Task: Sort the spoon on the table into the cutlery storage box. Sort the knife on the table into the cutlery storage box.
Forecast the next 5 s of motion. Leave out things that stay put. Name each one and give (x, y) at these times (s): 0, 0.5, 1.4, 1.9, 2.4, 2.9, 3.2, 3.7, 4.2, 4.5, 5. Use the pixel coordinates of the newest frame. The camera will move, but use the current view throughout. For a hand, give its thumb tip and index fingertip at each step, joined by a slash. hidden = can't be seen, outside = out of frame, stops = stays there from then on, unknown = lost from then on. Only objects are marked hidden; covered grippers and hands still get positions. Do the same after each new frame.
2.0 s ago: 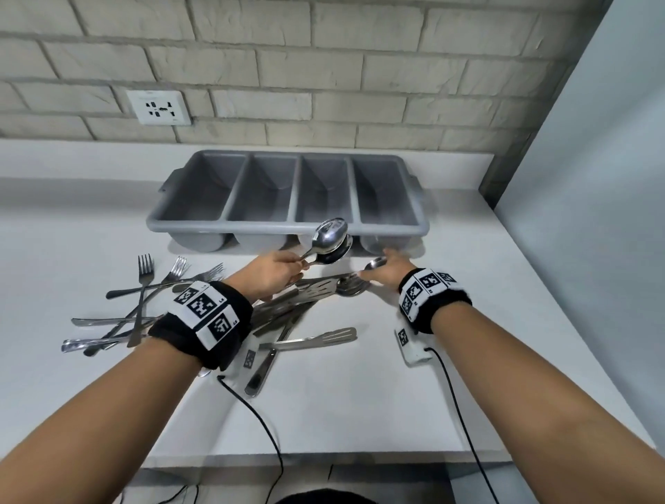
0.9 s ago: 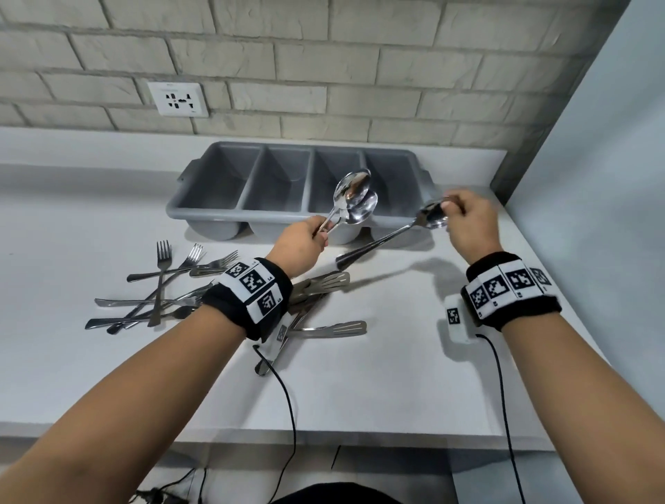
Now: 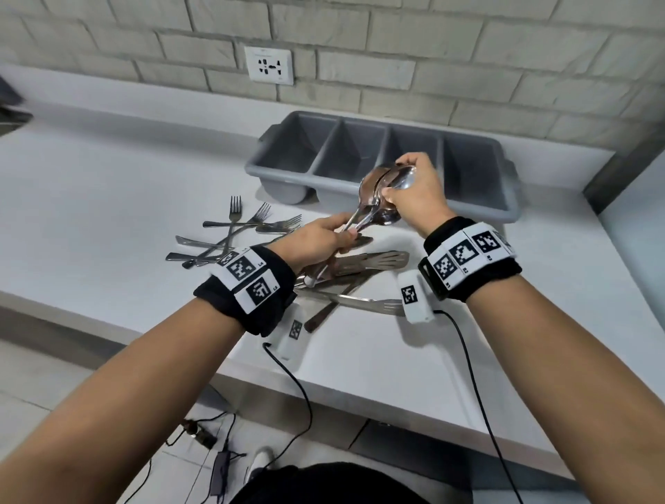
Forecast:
bunch of steel spoons: (365, 208) (290, 195) (295, 189) (317, 159) (302, 121) (307, 148) (305, 159) stops
steel serving tongs: (353, 288) (338, 287) (385, 273) (385, 273) (385, 273) (385, 273) (385, 273) (385, 273) (385, 273) (408, 268) (443, 266)
left hand: (350, 226)/(364, 218) (268, 206)/(278, 215) (265, 198)/(268, 204) (286, 166)/(297, 152) (272, 121)/(276, 127) (285, 144)/(294, 142) (294, 159)/(294, 162) (274, 142)/(287, 138) (273, 230)/(283, 232) (315, 262)/(315, 243) (322, 278)/(325, 241)
right hand: (386, 189)/(394, 159) (352, 273)/(349, 254) (344, 188)/(355, 187) (312, 141)/(322, 135) (302, 94)/(297, 85) (304, 134)/(305, 139) (306, 147)/(301, 152) (304, 119)/(302, 115) (313, 240)/(312, 234) (349, 267)/(344, 262) (388, 279)/(382, 271)

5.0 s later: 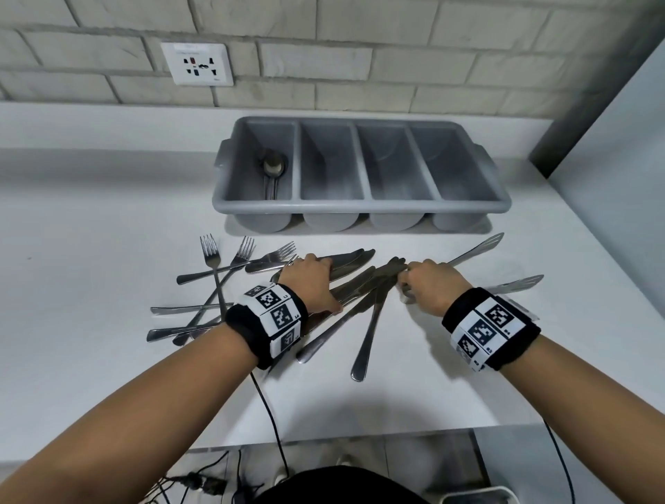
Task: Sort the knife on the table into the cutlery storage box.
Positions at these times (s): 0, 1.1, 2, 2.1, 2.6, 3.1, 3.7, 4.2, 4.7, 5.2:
bunch of steel table knives: (351, 291) (353, 289) (320, 268) (327, 271) (293, 254) (293, 252) (315, 252) (287, 256) (287, 247) (315, 225)
steel serving tongs: (473, 275) (482, 296) stops
left hand: (342, 311)/(328, 266) (364, 288)/(364, 291) (317, 285)/(321, 297) (319, 283)/(325, 295) (295, 265)/(291, 283) (293, 264)/(292, 273) (308, 248)/(322, 267) (297, 270)/(292, 275) (293, 256)/(296, 266) (313, 232)/(326, 242)
right hand: (411, 295)/(398, 286) (371, 258)/(364, 251) (365, 284)/(358, 294) (359, 267)/(355, 274) (360, 278)/(342, 255) (365, 252)/(364, 254) (364, 199)/(371, 191) (363, 282)/(346, 264) (362, 245)/(354, 249) (355, 189)/(349, 189)

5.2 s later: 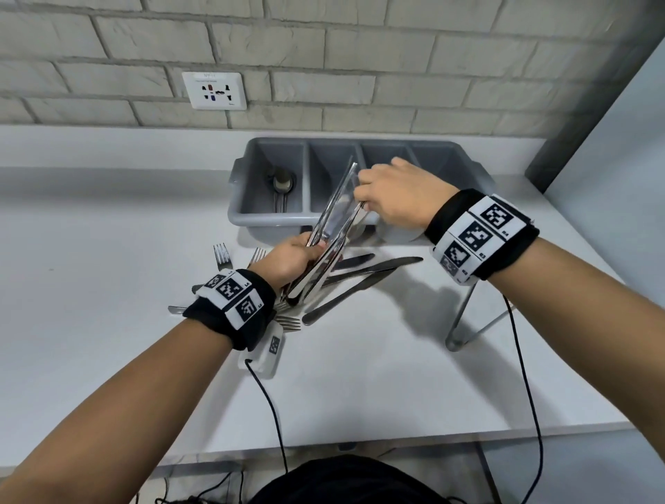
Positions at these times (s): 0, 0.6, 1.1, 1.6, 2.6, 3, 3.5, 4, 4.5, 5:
bunch of steel table knives: (325, 236) (330, 231) (342, 231) (290, 250) (306, 233) (328, 254) (324, 251) (276, 245) (263, 255) (304, 215)
left hand: (325, 241)/(337, 251) (346, 239)/(346, 242) (362, 240)/(356, 251) (307, 256)/(301, 267) (318, 242)/(322, 258) (341, 259)/(347, 268) (338, 269)/(339, 266) (286, 259)/(293, 253) (278, 270)/(280, 271) (319, 230)/(319, 228)
right hand: (365, 201)/(358, 201) (338, 194)/(334, 200) (334, 178)/(336, 189) (376, 284)/(368, 268) (369, 231)/(357, 242) (358, 237)/(352, 241) (367, 222)/(341, 184) (354, 268)/(337, 263) (360, 254)/(352, 260) (357, 188)/(354, 199)

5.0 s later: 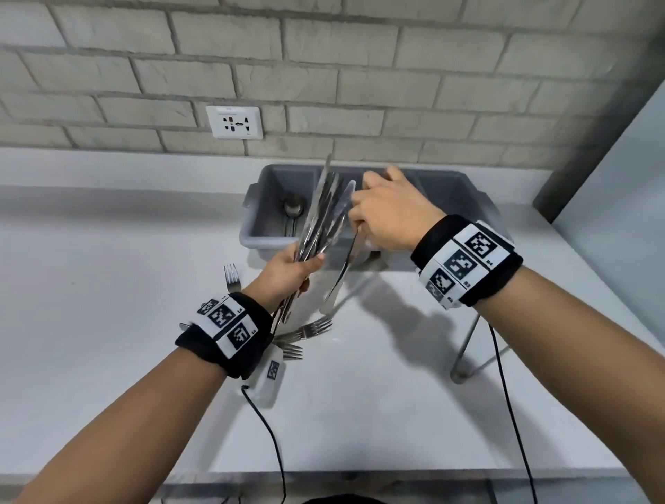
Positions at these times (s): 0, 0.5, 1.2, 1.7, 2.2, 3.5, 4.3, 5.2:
bunch of steel table knives: (311, 241) (320, 241) (299, 187) (327, 187) (365, 226) (371, 263) (322, 180) (351, 194)
left hand: (324, 256)/(324, 253) (336, 241)/(341, 255) (319, 182)/(335, 191) (360, 203)/(366, 208) (385, 247)/(382, 251) (386, 247)/(393, 248) (335, 176)/(336, 185) (360, 208)/(362, 191)
right hand: (360, 218)/(358, 228) (356, 196)/(365, 172) (367, 225)/(330, 236) (358, 238)/(346, 235) (359, 155)/(361, 142) (409, 168)/(403, 182) (337, 235)/(340, 243) (352, 193)/(342, 200)

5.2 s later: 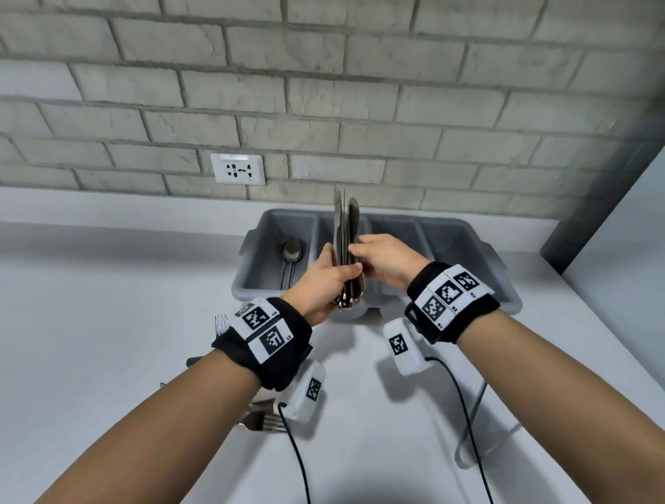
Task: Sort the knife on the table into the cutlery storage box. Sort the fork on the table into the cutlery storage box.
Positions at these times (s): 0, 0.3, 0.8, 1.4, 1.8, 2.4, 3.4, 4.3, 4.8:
bunch of steel table knives: (347, 249) (339, 260) (341, 270) stops
bunch of steel forks: (244, 400) (244, 400) (244, 400) (244, 400) (244, 400) (237, 384) (268, 368) (292, 343) (252, 360)
single steel fork: hidden hidden hidden hidden hidden (251, 392) (303, 379) hidden hidden
left hand: (355, 266)/(358, 248) (349, 264)/(348, 252) (345, 271)/(353, 271) (280, 281)/(289, 270) (238, 367)/(228, 367) (231, 377)/(229, 371) (259, 363)/(263, 363) (295, 346)/(288, 354) (247, 383)/(236, 375)
right hand: (348, 248)/(338, 254) (346, 261)/(338, 265) (355, 275)/(346, 272) (326, 291)/(318, 282) (276, 425)/(290, 377) (297, 402)/(295, 387) (343, 349)/(335, 350) (329, 333)/(324, 317) (261, 436)/(290, 365)

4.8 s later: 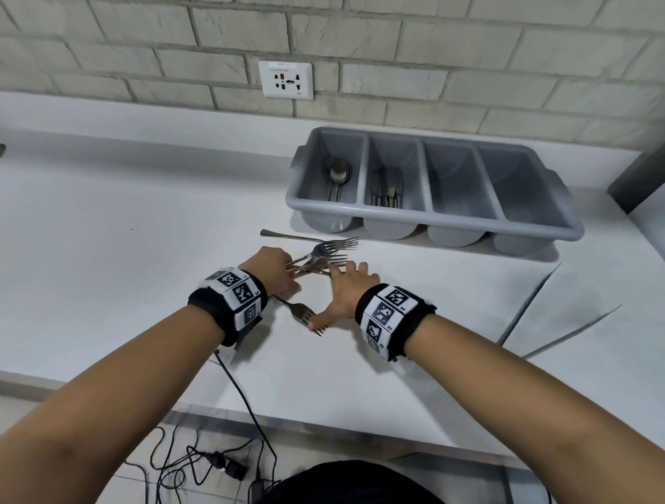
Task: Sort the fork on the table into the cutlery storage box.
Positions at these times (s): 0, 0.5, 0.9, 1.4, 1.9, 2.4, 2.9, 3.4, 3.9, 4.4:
bunch of steel forks: (304, 262) (309, 266) (314, 257) (303, 265) (305, 257) (332, 244) (292, 252) (300, 234) (347, 224) (393, 217)
single steel fork: hidden (328, 275) (337, 258) (379, 247) (357, 274) (341, 257) hidden hidden hidden hidden
left hand: (298, 284)/(288, 278) (290, 278)/(289, 282) (304, 265)/(303, 268) (312, 294)/(288, 285) (300, 257)/(296, 268) (333, 250)/(335, 263) (293, 264)/(287, 268) (308, 251)/(301, 247) (353, 246)/(344, 254) (398, 235)/(394, 250)
right hand: (312, 326)/(336, 275) (344, 293)/(347, 286) (376, 253)/(371, 259) (423, 230)/(420, 235) (392, 257)/(384, 249) (362, 252)/(354, 245) (349, 251)/(343, 241) (354, 234)/(352, 236) (387, 202)/(385, 190) (411, 191)/(424, 169)

